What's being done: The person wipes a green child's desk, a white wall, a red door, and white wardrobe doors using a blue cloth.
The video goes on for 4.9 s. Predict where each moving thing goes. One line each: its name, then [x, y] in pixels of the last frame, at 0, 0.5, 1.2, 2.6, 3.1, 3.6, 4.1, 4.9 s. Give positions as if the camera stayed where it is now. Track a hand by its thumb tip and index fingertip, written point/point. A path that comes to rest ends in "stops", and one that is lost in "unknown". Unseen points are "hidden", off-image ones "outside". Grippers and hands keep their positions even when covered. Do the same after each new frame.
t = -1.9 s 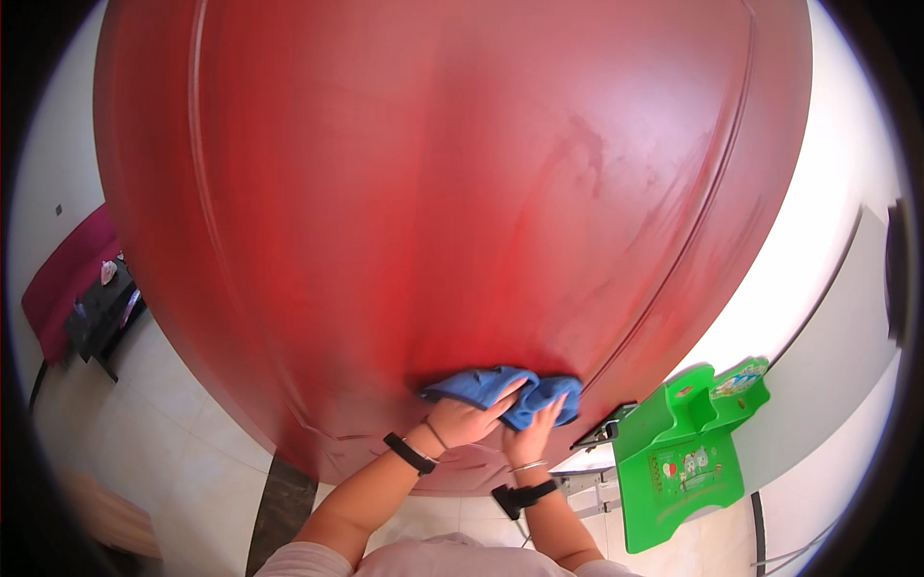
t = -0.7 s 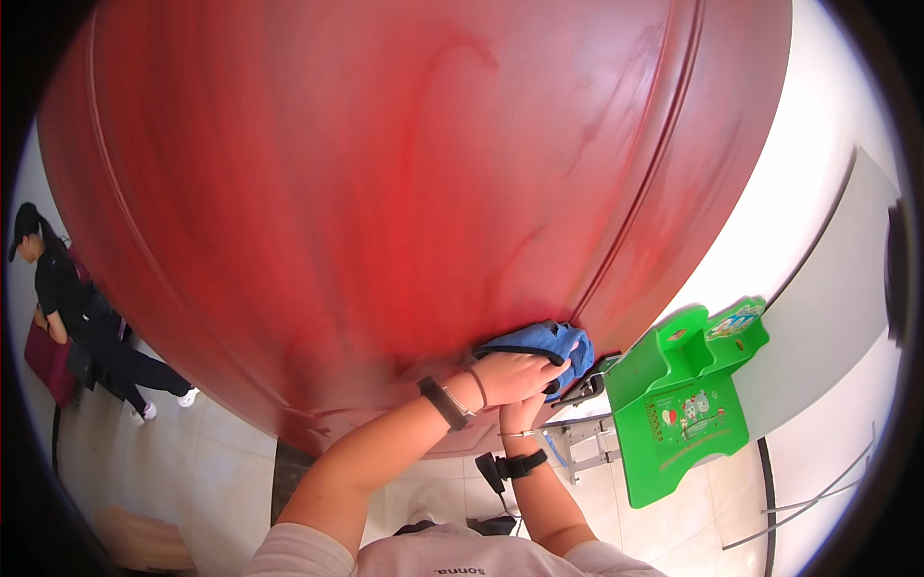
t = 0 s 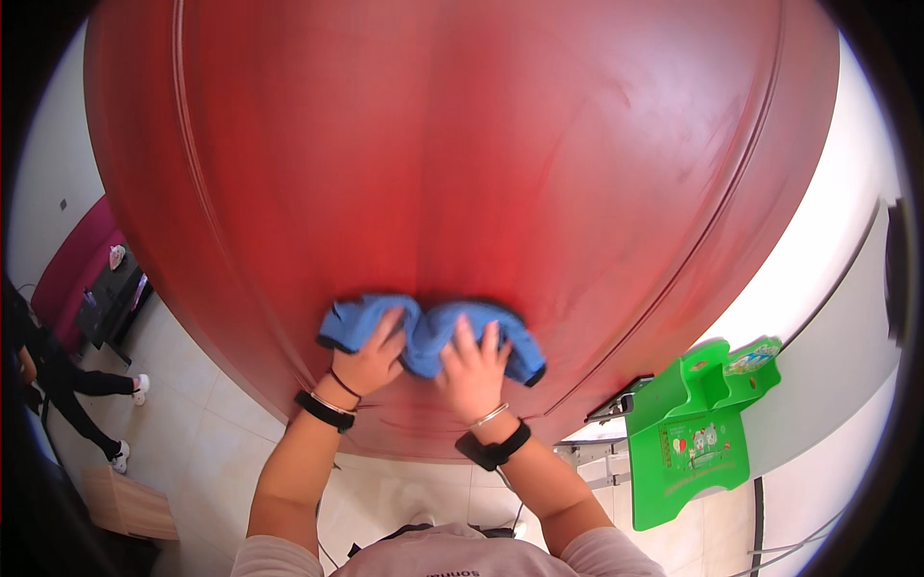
blue cloth with black trim: [430, 336] [392, 186] [369, 60] [271, 307] [251, 288] [233, 266] [206, 289] [180, 238]
left hand: [404, 347]/[405, 325] [358, 216]/[361, 165] [333, 112]/[337, 33] [247, 304]/[253, 281] [235, 294]/[236, 272] [211, 274]/[215, 252] [187, 283]/[191, 261] [166, 244]/[163, 225]
right hand: [445, 361]/[446, 338] [407, 243]/[405, 188] [388, 117]/[378, 51] [294, 330]/[289, 314] [265, 316]/[254, 288] [247, 295]/[249, 264] [230, 318]/[222, 298] [192, 259]/[188, 237]

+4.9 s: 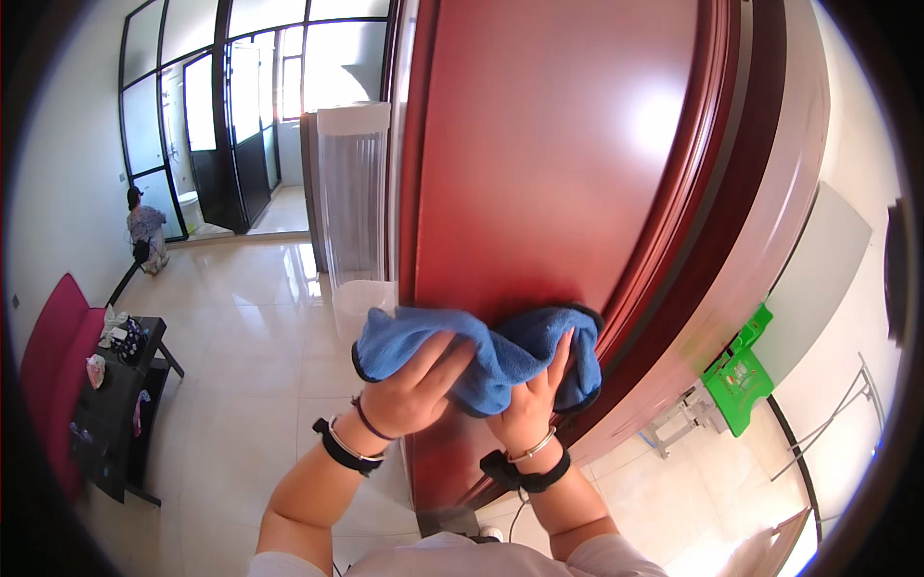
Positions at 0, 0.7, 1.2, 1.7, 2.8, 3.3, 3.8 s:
blue cloth with black trim: [484, 355] [456, 350] [456, 331] [478, 435] [378, 280] [389, 320] [386, 331]
left hand: [438, 372]/[465, 344] [442, 373]/[426, 324] [464, 358]/[469, 312] [450, 452]/[474, 423] [385, 294]/[375, 248] [389, 336]/[391, 302] [377, 349]/[384, 315]
right hand: [492, 376]/[486, 348] [462, 384]/[453, 352] [455, 381]/[453, 335] [459, 456]/[479, 435] [359, 320]/[368, 278] [365, 349]/[373, 311] [359, 337]/[380, 318]

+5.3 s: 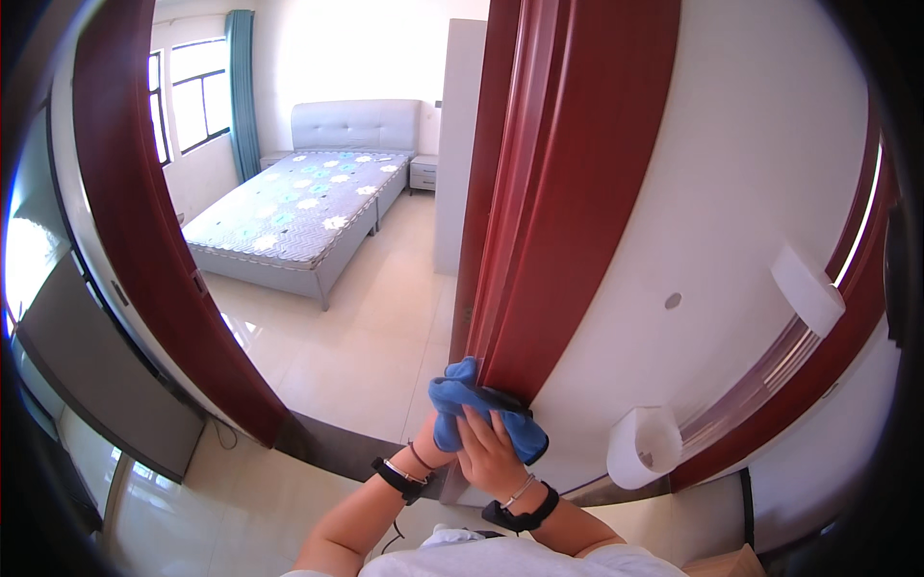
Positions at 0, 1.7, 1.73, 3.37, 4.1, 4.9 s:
blue cloth with black trim: [481, 411] [511, 309] [511, 302] [525, 189] [518, 181] [523, 188]
left hand: [481, 413]/[488, 383] [489, 301]/[512, 289] [490, 294]/[512, 282] [512, 191]/[524, 173] [507, 184]/[512, 175] [512, 195]/[518, 187]
right hand: [456, 439]/[454, 412] [493, 315]/[511, 298] [495, 310]/[514, 293] [506, 215]/[521, 198] [506, 213]/[520, 176] [507, 203]/[518, 183]

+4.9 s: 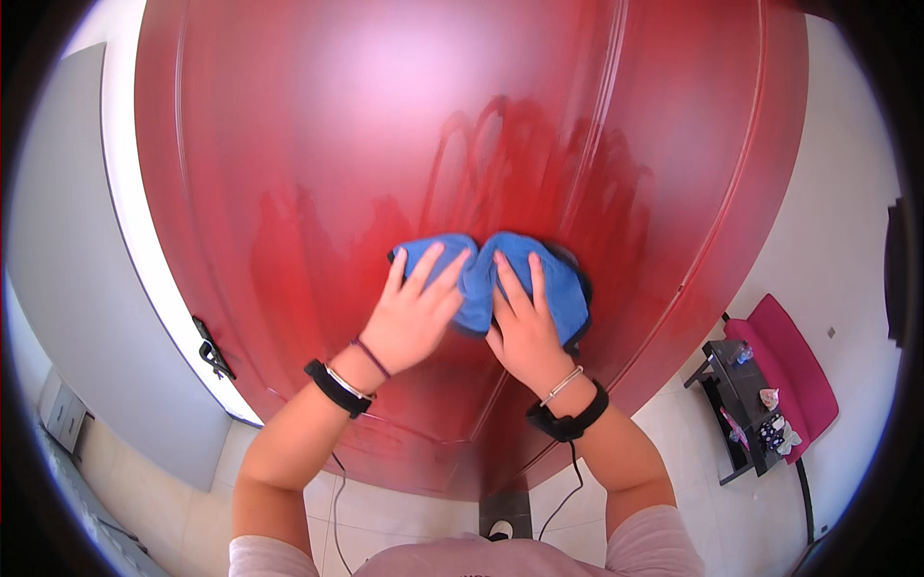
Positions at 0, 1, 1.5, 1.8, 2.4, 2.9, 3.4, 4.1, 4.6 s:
blue cloth with black trim: [491, 281] [331, 181] [333, 358] [406, 416] [459, 403] [512, 368] [530, 403] [570, 352] [567, 346]
left hand: [438, 309]/[449, 290] [304, 230]/[285, 185] [342, 387]/[324, 361] [409, 442]/[401, 423] [452, 418]/[449, 394] [503, 391]/[514, 363] [511, 426]/[526, 395] [559, 368]/[583, 331] [562, 350]/[595, 320]
right hand: [488, 319]/[488, 282] [307, 215]/[298, 172] [313, 358]/[331, 341] [391, 411]/[384, 401] [469, 422]/[463, 400] [516, 386]/[533, 361] [528, 417]/[541, 395] [562, 378]/[572, 353] [555, 377]/[570, 343]

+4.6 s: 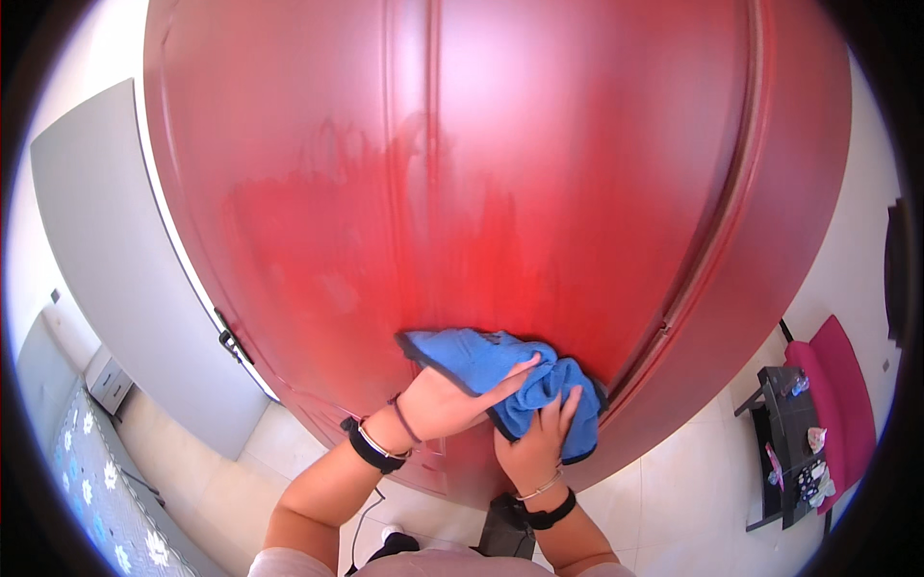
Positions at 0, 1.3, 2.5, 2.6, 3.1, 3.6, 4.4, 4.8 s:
blue cloth with black trim: [510, 378] [294, 241] [249, 244] [271, 282] [264, 305] [308, 362] [331, 388] [308, 369]
left hand: [496, 384]/[536, 355] [268, 267]/[270, 235] [253, 273]/[241, 245] [276, 304]/[265, 277] [264, 320]/[249, 298] [309, 371]/[300, 352] [336, 396]/[331, 380] [313, 377]/[308, 365]
right hand: [502, 409]/[521, 374] [318, 261]/[307, 221] [244, 263]/[228, 240] [269, 295]/[253, 273] [265, 317]/[253, 299] [307, 368]/[297, 356] [321, 386]/[317, 372] [296, 371]/[293, 355]

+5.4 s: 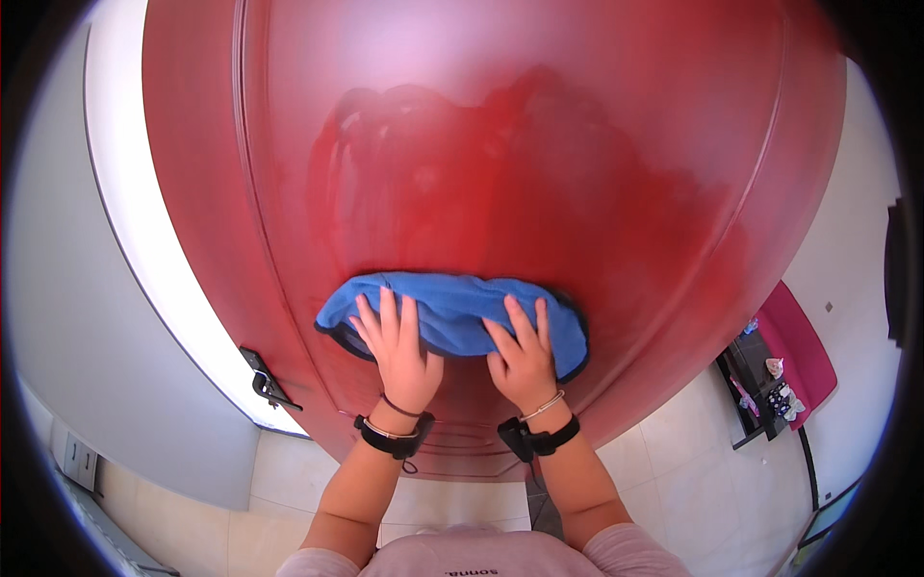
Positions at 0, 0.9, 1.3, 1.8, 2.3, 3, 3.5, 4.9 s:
blue cloth with black trim: [453, 316] [567, 383] [604, 370] [621, 370] [590, 365] [422, 308] [375, 338] [283, 304]
left hand: [427, 337]/[408, 294] [551, 396]/[556, 375] [601, 385]/[616, 357] [620, 378]/[636, 357] [582, 372]/[607, 353] [379, 324]/[389, 283] [329, 352]/[332, 314] [264, 310]/[266, 296]
right hand: [500, 344]/[490, 318] [575, 403]/[576, 384] [611, 393]/[614, 376] [601, 392]/[617, 368] [556, 387]/[594, 355] [463, 338]/[481, 316] [406, 355]/[405, 336] [298, 325]/[289, 312]

